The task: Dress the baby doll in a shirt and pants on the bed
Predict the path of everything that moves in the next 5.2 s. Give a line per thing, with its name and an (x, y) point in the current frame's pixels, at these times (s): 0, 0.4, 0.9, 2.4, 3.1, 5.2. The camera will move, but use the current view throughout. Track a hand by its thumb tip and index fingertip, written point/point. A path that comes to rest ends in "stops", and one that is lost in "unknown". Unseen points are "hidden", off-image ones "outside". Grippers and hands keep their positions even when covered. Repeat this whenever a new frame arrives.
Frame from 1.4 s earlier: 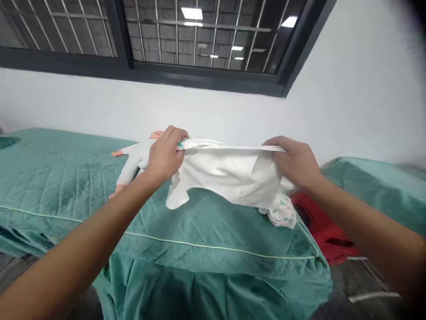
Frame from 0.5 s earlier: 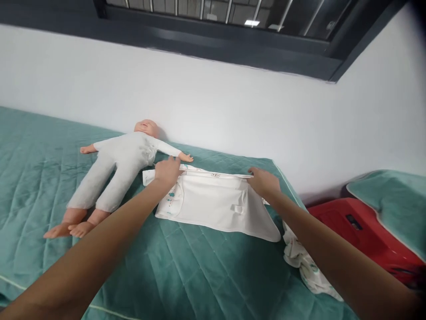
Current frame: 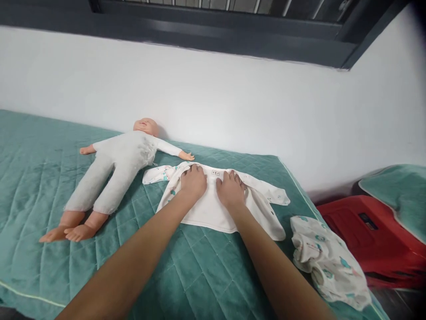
white patterned baby shirt: (213, 197) (209, 193) (209, 185) (212, 184) (218, 192) (233, 203)
baby doll: (126, 155) (126, 155) (126, 155) (126, 155) (126, 155) (140, 156)
left hand: (204, 175)/(200, 169) (207, 172)/(202, 158) (207, 172)/(202, 159) (175, 206)/(174, 202) (202, 212)/(204, 210) (107, 139)/(118, 150)
right hand: (221, 179)/(226, 173) (222, 178)/(232, 164) (217, 176)/(230, 164) (207, 197)/(207, 183) (210, 163)/(211, 158) (136, 121)/(156, 117)

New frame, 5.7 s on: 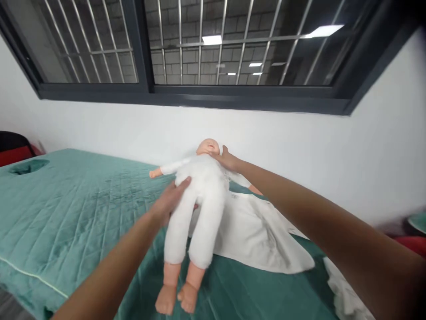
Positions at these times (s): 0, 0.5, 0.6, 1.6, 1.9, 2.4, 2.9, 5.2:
white patterned baby shirt: (250, 229) (250, 229) (250, 229) (212, 231) (210, 233) (208, 233) (207, 227) (222, 214)
baby doll: (203, 182) (248, 213) (246, 213) (260, 223) (254, 224) (252, 223) (258, 221) (251, 220)
left hand: (191, 175)/(194, 179) (230, 205)/(230, 207) (220, 202)/(217, 200) (197, 195)/(199, 196) (201, 194)/(203, 196) (219, 202)/(219, 205) (213, 198)/(212, 197) (240, 242)/(244, 242)
right hand: (209, 153)/(226, 146) (250, 182)/(259, 171) (248, 183)/(252, 168) (223, 197)/(219, 192) (223, 200)/(223, 198) (222, 198)/(221, 197) (257, 187)/(257, 175) unknown

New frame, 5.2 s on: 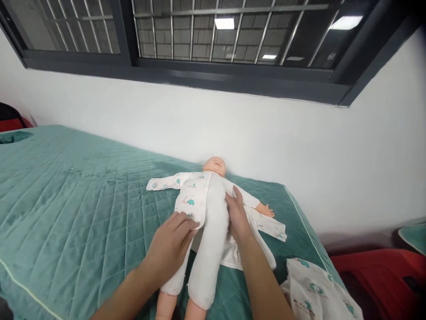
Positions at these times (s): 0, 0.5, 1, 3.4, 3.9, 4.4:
white patterned baby shirt: (198, 203) (207, 208) (211, 198) (202, 201) stops
baby doll: (212, 209) (212, 209) (211, 202) (201, 213) stops
left hand: (192, 228)/(197, 230) (213, 196)/(215, 187) (257, 209)/(256, 203) (221, 168)/(223, 174) (177, 195)/(182, 190) unknown

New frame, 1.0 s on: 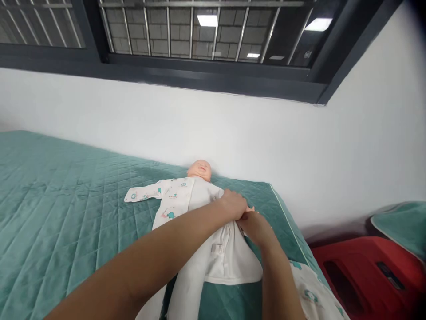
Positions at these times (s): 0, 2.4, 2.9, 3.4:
white patterned baby shirt: (196, 204) (182, 213) stops
baby doll: (196, 209) (184, 223) stops
left hand: (242, 212)/(242, 206) (203, 174)/(206, 179) (156, 207)/(162, 200) unknown

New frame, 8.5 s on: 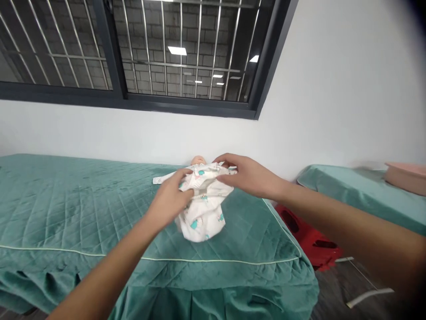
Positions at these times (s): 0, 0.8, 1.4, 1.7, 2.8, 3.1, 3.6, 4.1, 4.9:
white patterned baby pants: (203, 201) (215, 212) (197, 207) (193, 204) (192, 222) (201, 227) (205, 225) (195, 223) (199, 242)
left hand: (191, 188)/(195, 172) (227, 204)/(224, 184) (185, 159)/(188, 153) (187, 160)/(190, 148) (196, 187)/(199, 181) (206, 219)/(212, 208) (202, 210)/(209, 204) (196, 192)/(204, 192) (212, 223)/(212, 221)
right hand: (222, 176)/(213, 166) (215, 161)/(208, 155) (215, 192)/(217, 192) (214, 168)/(215, 175) (202, 206)/(200, 209) (214, 180)/(206, 180) (210, 188)/(201, 190) (202, 206)/(194, 204) unknown

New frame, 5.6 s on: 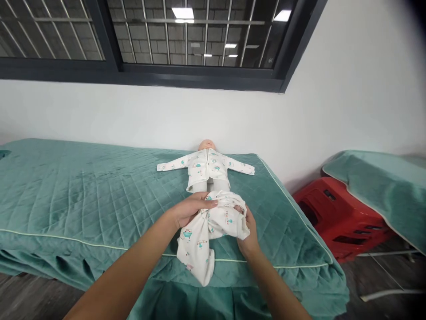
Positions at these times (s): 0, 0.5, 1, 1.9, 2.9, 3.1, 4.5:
white patterned baby pants: (212, 226) (211, 213) (208, 212) (205, 210) (207, 207) (206, 210) (205, 203)
left hand: (220, 207)/(225, 201) (217, 194)/(225, 182) (213, 190)/(212, 187) (204, 195)/(200, 196) (198, 186)/(196, 182) (196, 184)/(195, 183) unknown
right hand: (234, 208)/(230, 201) (236, 191)/(230, 187) (230, 190)/(231, 186) (206, 184)/(206, 185) (202, 180)/(200, 180) (201, 193)/(194, 188) (205, 182)/(198, 179)

